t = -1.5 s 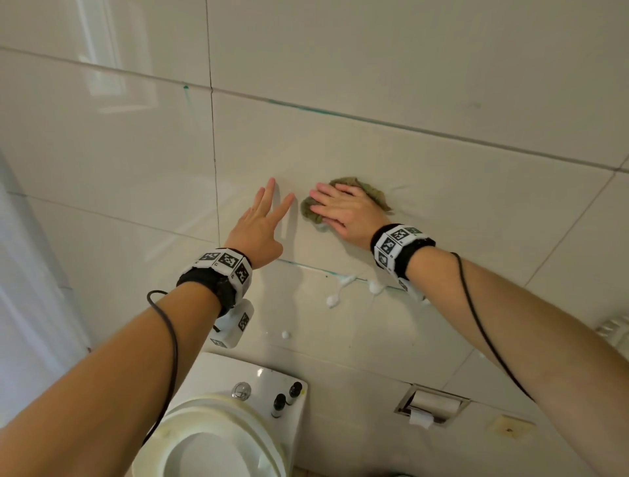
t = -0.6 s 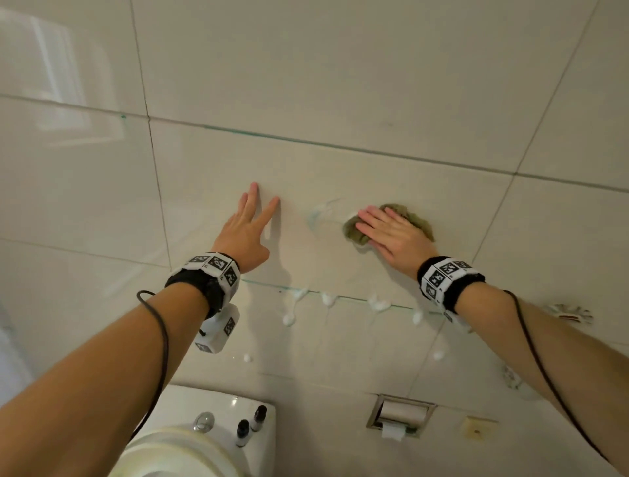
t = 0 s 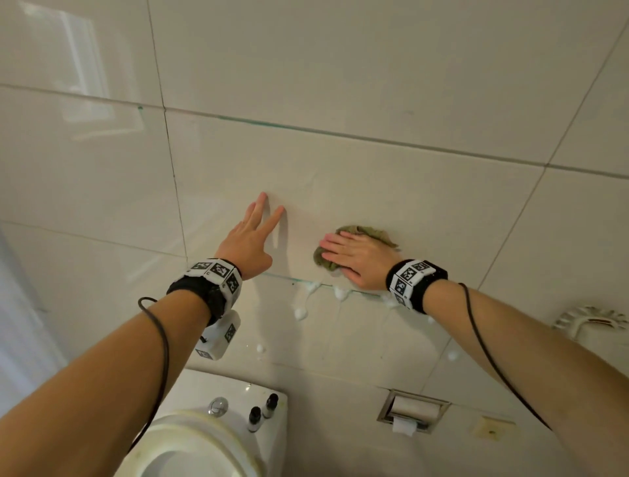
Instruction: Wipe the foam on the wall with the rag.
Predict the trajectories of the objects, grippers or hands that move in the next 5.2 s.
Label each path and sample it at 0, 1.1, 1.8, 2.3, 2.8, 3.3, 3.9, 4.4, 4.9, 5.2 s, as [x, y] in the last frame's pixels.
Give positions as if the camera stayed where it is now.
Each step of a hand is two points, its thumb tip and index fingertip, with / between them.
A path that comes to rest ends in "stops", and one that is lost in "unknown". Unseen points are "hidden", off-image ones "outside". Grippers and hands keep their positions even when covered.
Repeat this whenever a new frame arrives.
olive green rag: [354, 245] [403, 329] [422, 336] [438, 326] [486, 334] [579, 254] [485, 275] [443, 256] [597, 193] [492, 269]
left hand: [259, 257]/[280, 206] [368, 347]/[381, 323] [414, 316]/[414, 314] [420, 325]/[433, 304] [459, 346]/[479, 311] [443, 285]/[465, 239] [423, 269]/[439, 211] [381, 264]/[409, 210] [404, 262]/[437, 209] [417, 265]/[450, 214]
right hand: [341, 269]/[324, 256] [419, 309]/[409, 293] [442, 349]/[427, 327] [455, 319]/[446, 312] [499, 326]/[492, 327] [579, 258]/[594, 235] [485, 297]/[472, 276] [455, 275]/[429, 260] [596, 211]/[588, 187] [504, 285]/[478, 269]

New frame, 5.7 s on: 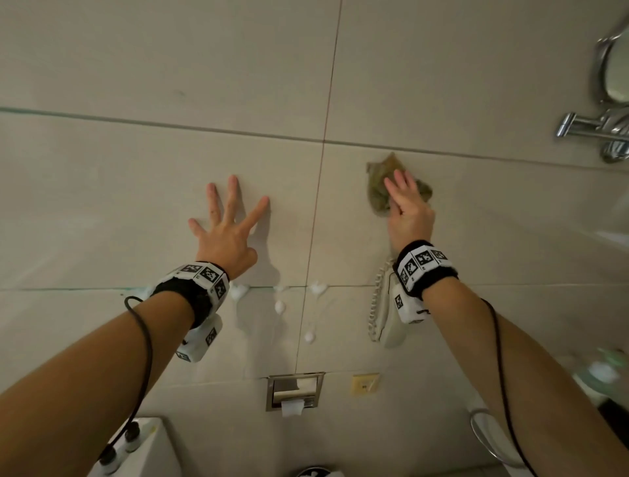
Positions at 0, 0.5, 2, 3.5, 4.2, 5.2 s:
olive green rag: [392, 184] [357, 246] [270, 285] [169, 285] [119, 285] [36, 302]
left hand: [242, 251]/[265, 199] [235, 268]/[256, 215] [135, 293]/[165, 243] [30, 307]/[70, 252] outside/[8, 262] outside
right hand: [395, 203]/[387, 182] [353, 262]/[355, 243] [257, 288]/[281, 280] [152, 289]/[186, 280] [97, 292]/[137, 279] [43, 306]/[50, 284]

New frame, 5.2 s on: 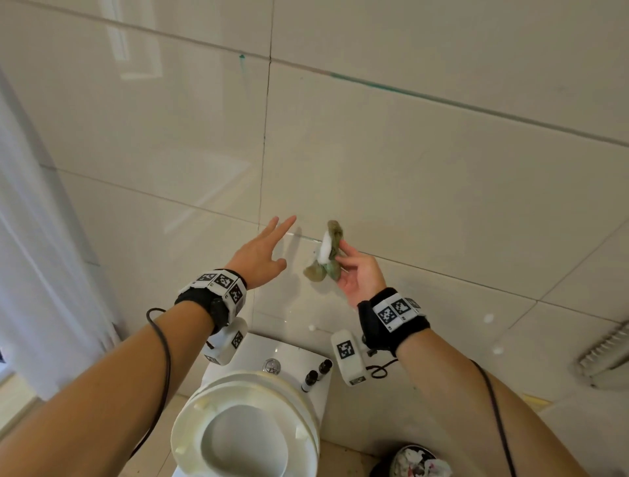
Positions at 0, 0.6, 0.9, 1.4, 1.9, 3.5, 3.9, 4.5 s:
olive green rag: [326, 254] [416, 313] [445, 325] [458, 337] [506, 352] hidden [493, 363] [472, 332]
left hand: [283, 261]/[295, 215] [416, 308]/[412, 294] [450, 334]/[429, 319] [459, 330]/[447, 322] [486, 369]/[495, 346] [449, 316]/[477, 271] [449, 319]/[475, 273] [413, 299]/[447, 256]
right hand: [336, 259]/[332, 240] [428, 319]/[411, 298] [456, 321]/[449, 305] [482, 323]/[456, 330] [513, 335]/[503, 340] unknown

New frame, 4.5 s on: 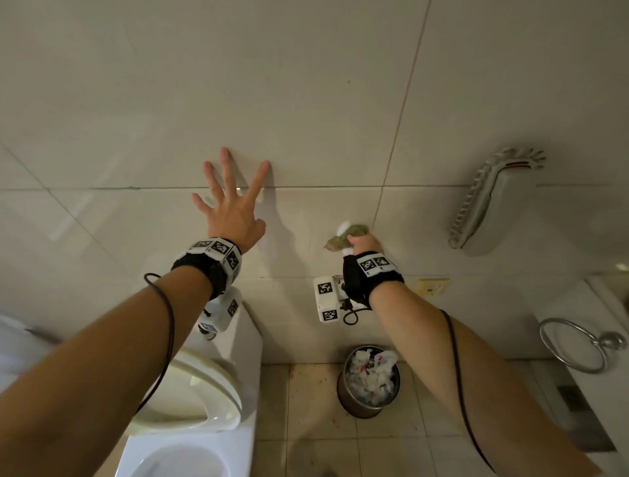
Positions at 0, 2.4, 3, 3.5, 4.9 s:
olive green rag: [347, 237] [166, 211] [130, 197] [197, 213] [387, 247]
left hand: [252, 223]/[265, 163] [80, 233]/[75, 176] [63, 234]/[47, 178] [136, 233]/[130, 179] [290, 248]/[299, 194]
right hand: [347, 235]/[352, 239] [167, 201]/[185, 202] [126, 185]/[149, 188] [200, 186]/[201, 198] [400, 238]/[394, 249]

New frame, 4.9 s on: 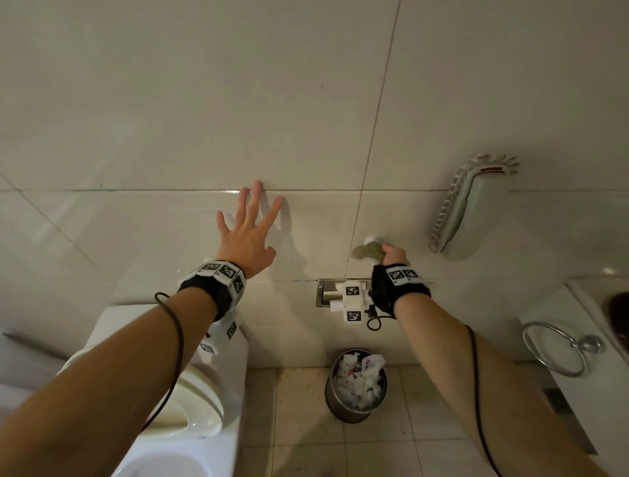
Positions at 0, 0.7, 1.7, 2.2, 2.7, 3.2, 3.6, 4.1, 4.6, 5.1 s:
olive green rag: [370, 251] [328, 273] [290, 285] [250, 283] [216, 273] [183, 267] [187, 292] [187, 296] [184, 284] [192, 259]
left hand: [269, 251]/[278, 197] [227, 277]/[227, 227] [197, 295]/[194, 272] [171, 296]/[167, 273] [151, 296]/[148, 273] [137, 294]/[133, 270] [133, 291]/[128, 267] [119, 290]/[115, 272] [119, 285]/[116, 267] [128, 269]/[125, 249]
right hand: [381, 242]/[376, 253] [334, 264]/[330, 273] [294, 282]/[298, 284] [256, 279]/[261, 281] [221, 269]/[225, 272] [199, 263]/[191, 262] [195, 285]/[195, 284] [191, 290]/[200, 293] [191, 281]/[201, 282] [204, 257]/[213, 258]

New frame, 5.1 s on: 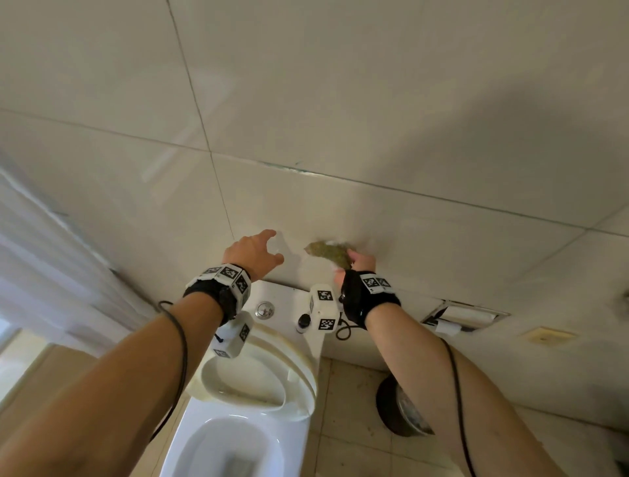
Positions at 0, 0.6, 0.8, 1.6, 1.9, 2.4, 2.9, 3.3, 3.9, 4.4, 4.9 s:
olive green rag: [329, 252] [343, 203] [329, 191] [269, 193] [261, 188] [248, 173] [274, 174] [326, 187] [300, 184] [328, 188] [398, 202]
left hand: [280, 252]/[274, 228] [297, 225]/[287, 195] [299, 214]/[285, 196] [285, 215]/[274, 178] [276, 199]/[267, 171] [257, 169]/[250, 171] [274, 166]/[275, 176] [324, 177]/[325, 186] [300, 176]/[302, 182] [326, 174]/[323, 179] [398, 191]/[393, 196]
right hand: [346, 253]/[347, 255] [358, 199]/[357, 199] [343, 190]/[345, 174] [274, 198]/[274, 185] [275, 181]/[264, 182] [312, 192]/[309, 192] [354, 201]/[350, 202] [390, 215]/[386, 217] [369, 221]/[365, 222] [419, 221]/[413, 222] [505, 207]/[502, 206]

